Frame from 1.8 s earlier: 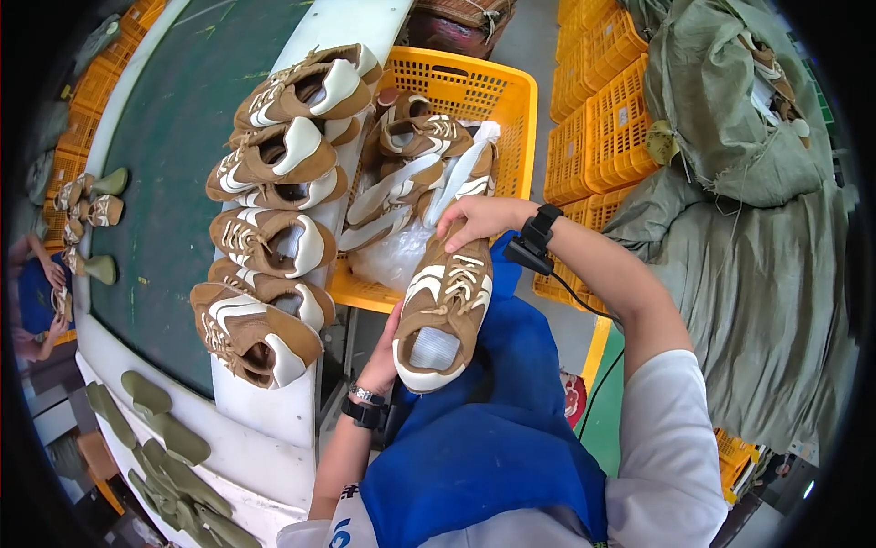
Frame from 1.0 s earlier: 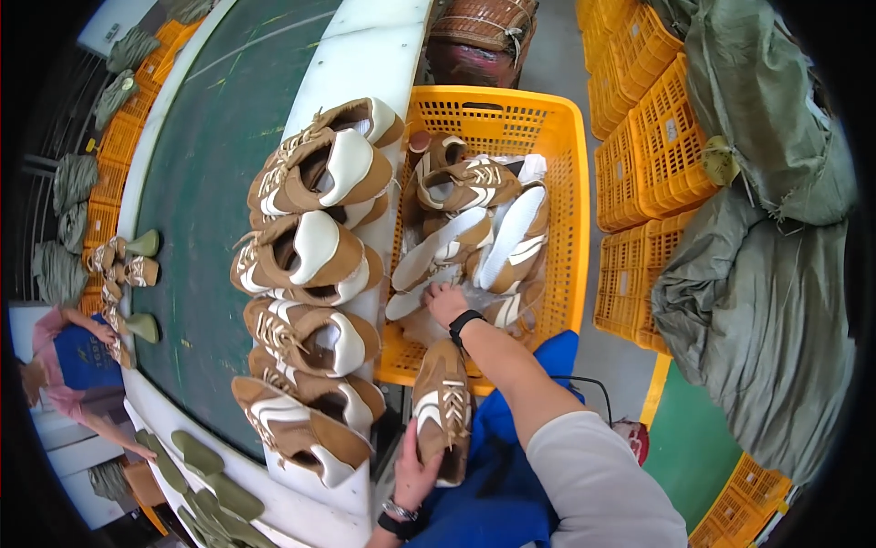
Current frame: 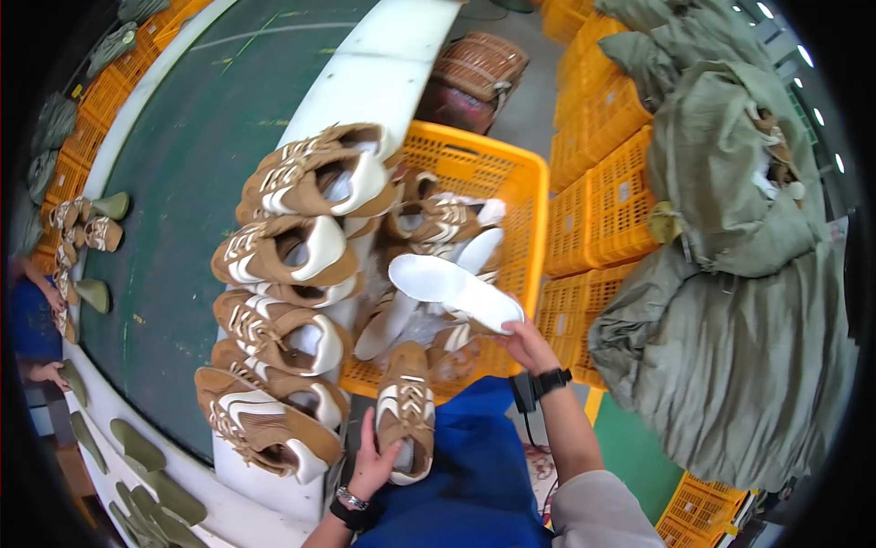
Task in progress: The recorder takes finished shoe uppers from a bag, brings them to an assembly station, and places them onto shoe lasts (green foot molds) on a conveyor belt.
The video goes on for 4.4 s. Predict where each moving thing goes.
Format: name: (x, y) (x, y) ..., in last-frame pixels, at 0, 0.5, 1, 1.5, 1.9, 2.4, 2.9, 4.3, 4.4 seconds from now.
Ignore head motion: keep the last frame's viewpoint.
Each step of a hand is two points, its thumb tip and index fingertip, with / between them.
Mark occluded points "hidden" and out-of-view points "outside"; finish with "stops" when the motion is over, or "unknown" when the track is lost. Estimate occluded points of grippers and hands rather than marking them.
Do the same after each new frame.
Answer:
brown and white shoe upper: (405, 411) (440, 388) (414, 410) (414, 395) (449, 358) (198, 317) (127, 479) (117, 498) (119, 500)
brown and white shoe upper: (454, 290) (440, 440) hidden hidden hidden (144, 417) (106, 494) hidden hidden
brown and white shoe upper: (434, 222) (434, 222) (441, 218) (477, 258) (557, 259) (479, 350) (228, 533) (96, 471) (96, 471)
left hand: (400, 444)/(371, 409) (425, 403)/(423, 396) (403, 443)/(395, 427) (409, 425)/(402, 405) (435, 398)/(430, 371) (255, 429)/(256, 395) (124, 485)/(116, 459) (120, 477)/(108, 472) (132, 483)/(121, 479)
right hand: (505, 326)/(507, 296) (452, 462)/(432, 458) (408, 248)/(408, 240) (504, 265)/(485, 265) (643, 298)/(591, 269) (635, 365)/(561, 323) (283, 516)/(266, 497) (136, 443)/(118, 422) (144, 448)/(125, 426)

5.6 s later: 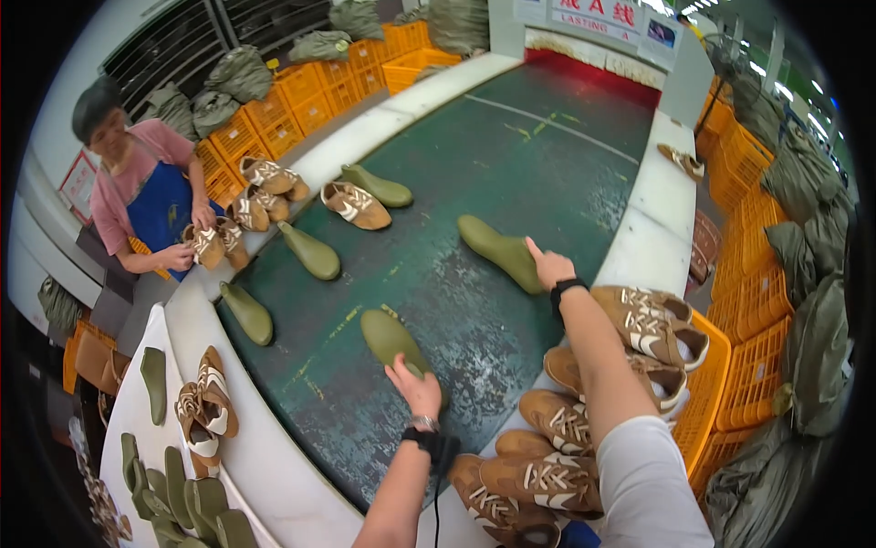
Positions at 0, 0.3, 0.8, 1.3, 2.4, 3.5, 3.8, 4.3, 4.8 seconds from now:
green shoe last: (501, 252) (503, 253) (526, 247) stops
green shoe last: (396, 345) (429, 356) stops
brown and white shoe upper: (545, 484) (545, 484) (562, 478) (507, 492) outside (451, 279) (433, 240) stops
brown and white shoe upper: (493, 504) (493, 504) (493, 504) (493, 504) (493, 504) (493, 504) (493, 504) (500, 495) (387, 483)
left hand: (426, 375)/(400, 354) (422, 389)/(396, 365) outside/(527, 532) (528, 528)/(495, 513) outside (402, 526)/(391, 508) (398, 532)/(387, 517) (316, 547)/(295, 536) (255, 533)/(231, 529)
right hand: (539, 265)/(525, 244) (550, 284)/(539, 280) (611, 506)/(608, 479) outside outside (486, 297)/(474, 287) (458, 329)/(443, 319) (543, 546)/(539, 534) (483, 531)/(469, 531)

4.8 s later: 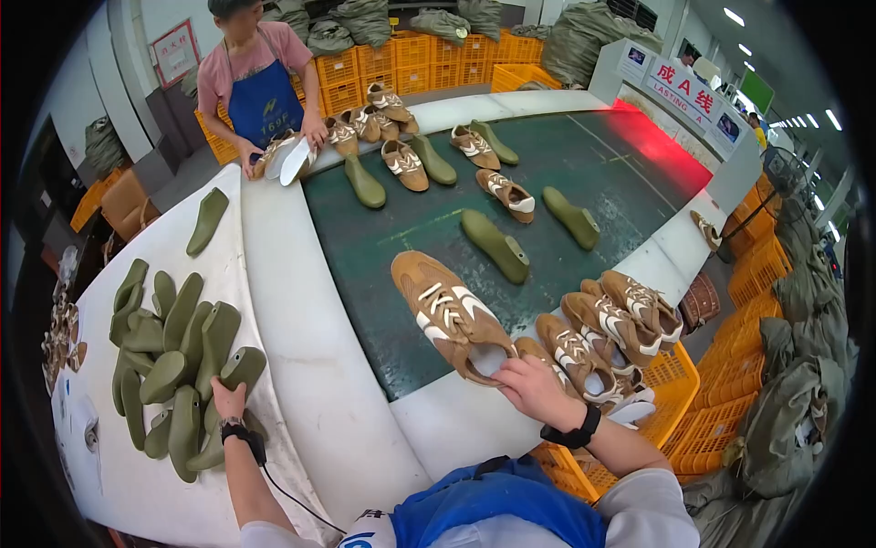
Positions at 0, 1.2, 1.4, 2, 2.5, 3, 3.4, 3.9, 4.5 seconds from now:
brown and white shoe upper: (452, 315) (510, 318) (488, 350) (509, 383) (504, 379) (462, 323) (484, 233) (482, 211) (482, 211)
green shoe last: (235, 381) (454, 275) stops
green shoe last: (212, 449) (212, 449) (212, 449) (212, 449) (212, 449) (212, 449) (212, 449) (229, 436) (350, 448)
left hand: (244, 384)/(218, 374) (487, 344)/(475, 316) (474, 367)/(474, 344) (474, 394)/(473, 377) (479, 411)/(493, 411) (440, 356)/(442, 326) (338, 408)/(330, 389) (248, 455)/(226, 417) (374, 466)/(377, 424)
right hand: (504, 389)/(497, 381) (512, 405)/(512, 391) (495, 420)/(494, 401) (518, 417)/(508, 414) (543, 376)/(551, 372) (493, 410)/(490, 385) (498, 252)/(495, 236) (482, 343)/(471, 332) (400, 452)/(380, 411)

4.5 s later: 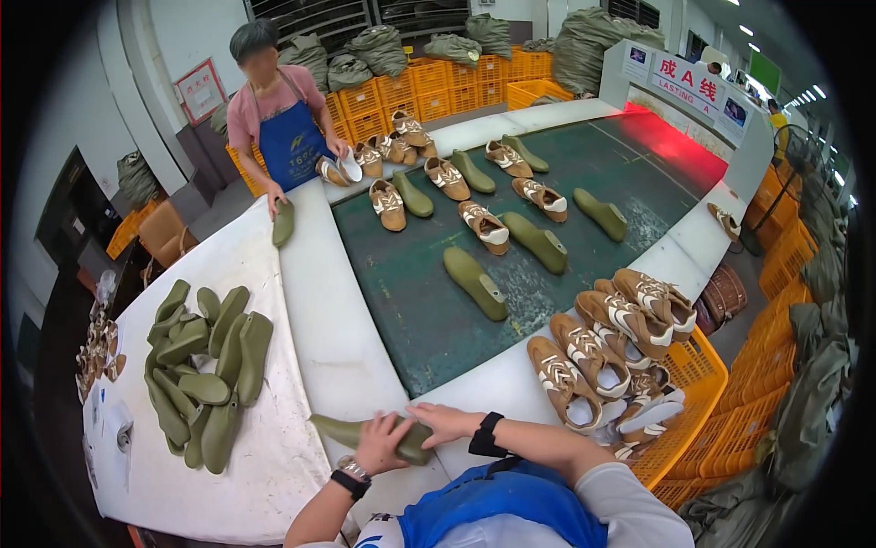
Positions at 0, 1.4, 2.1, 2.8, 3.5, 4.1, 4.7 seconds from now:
brown and white shoe upper: (564, 384) (564, 384) (546, 400) (552, 409) (548, 436) (511, 389) (459, 302)
green shoe last: (372, 437) (424, 319) stops
left hand: (399, 463)/(402, 421) (440, 423)/(437, 408) (508, 399)/(515, 387) (534, 400)/(542, 389) (540, 399)/(527, 384) (485, 363)/(480, 356) (441, 360)/(428, 344)
right hand: (423, 447)/(405, 409) (513, 369)/(504, 355) (567, 412)/(563, 396) (563, 422)/(556, 394) (579, 416)/(577, 396) (539, 386)/(531, 355) (493, 356)/(497, 347)

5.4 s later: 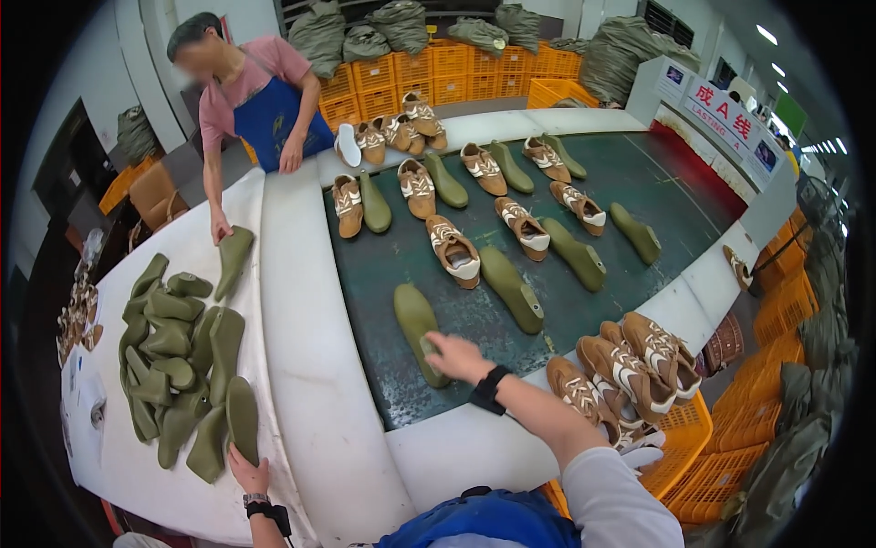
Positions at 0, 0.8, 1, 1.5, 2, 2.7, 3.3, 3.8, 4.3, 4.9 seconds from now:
brown and white shoe upper: (580, 395) (580, 395) (580, 395) (578, 399) (512, 432) (490, 465) (506, 451) (494, 453) (412, 397) (428, 278)
green shoe last: (422, 333) (461, 338) stops
green shoe last: (242, 421) (344, 451) (435, 455) (455, 451) (438, 428) stops
left hand: (261, 462)/(230, 442) (322, 463)/(343, 458) (397, 461)/(406, 452) (456, 461)/(449, 436) (506, 456)/(506, 425) (495, 491)/(510, 480) (488, 495)/(499, 483) (471, 470)/(463, 442) (398, 442)/(377, 418) (399, 479)/(393, 463)
right hand: (430, 360)/(430, 336) (389, 451)/(390, 435) (421, 448)/(425, 424) (592, 444)/(592, 440) (492, 506)/(502, 495) (519, 497)/(527, 483) (542, 493)/(546, 484) (512, 495)/(500, 488) (436, 461)/(434, 439) (439, 421)/(435, 399)

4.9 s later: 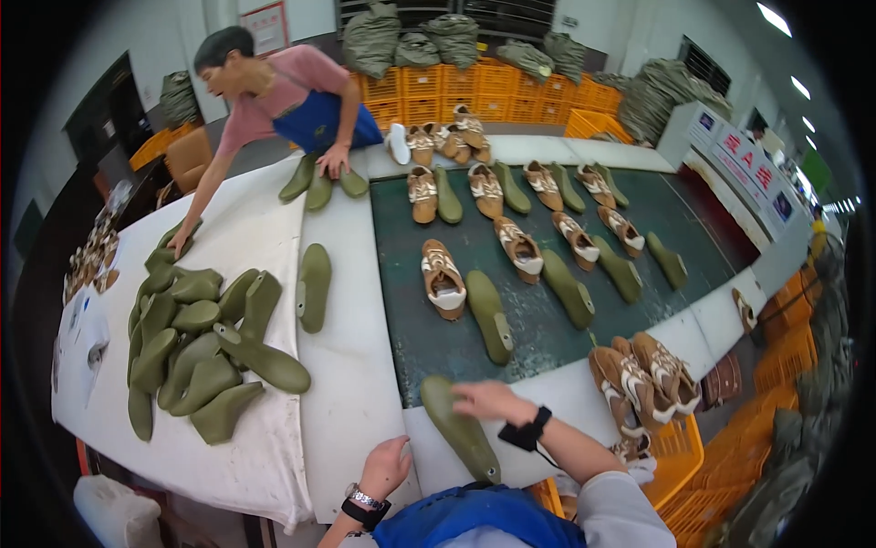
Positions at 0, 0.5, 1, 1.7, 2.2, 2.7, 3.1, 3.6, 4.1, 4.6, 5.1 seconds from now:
green shoe last: (460, 429) (474, 434) (480, 435) (471, 437) (458, 395) (427, 334) stops
green shoe last: (263, 358) (275, 364) (298, 354) (315, 263) (331, 366) (360, 425) (377, 427) stops
brown and white shoe upper: (580, 508) (580, 508) (580, 508) (580, 508) (580, 508) (580, 508) (580, 508) (572, 501) (580, 497) (555, 448) (563, 427)
brown and white shoe upper: (576, 463) (576, 463) (576, 463) (576, 463) (576, 463) (576, 463) (576, 463) (576, 463) (576, 463) (558, 461) (569, 482)
left hand: (412, 454)/(409, 438) (301, 358)/(302, 340) (269, 357)/(260, 344) (316, 284)/(312, 271) (332, 389)/(329, 377) (359, 445)/(355, 430) (456, 478)/(464, 453) (566, 509)/(575, 496) (564, 507)/(582, 480) (529, 513)/(543, 484) (527, 481)/(527, 468)
right hand: (460, 402)/(457, 382) (492, 473)/(497, 437) (496, 475)/(505, 440) (485, 482)/(494, 449) (462, 438)/(470, 407) (464, 415)/(460, 397) (574, 509)/(572, 512) (561, 507)/(555, 509) (577, 503)/(569, 501) (587, 457)/(587, 450) (585, 495)/(590, 490)

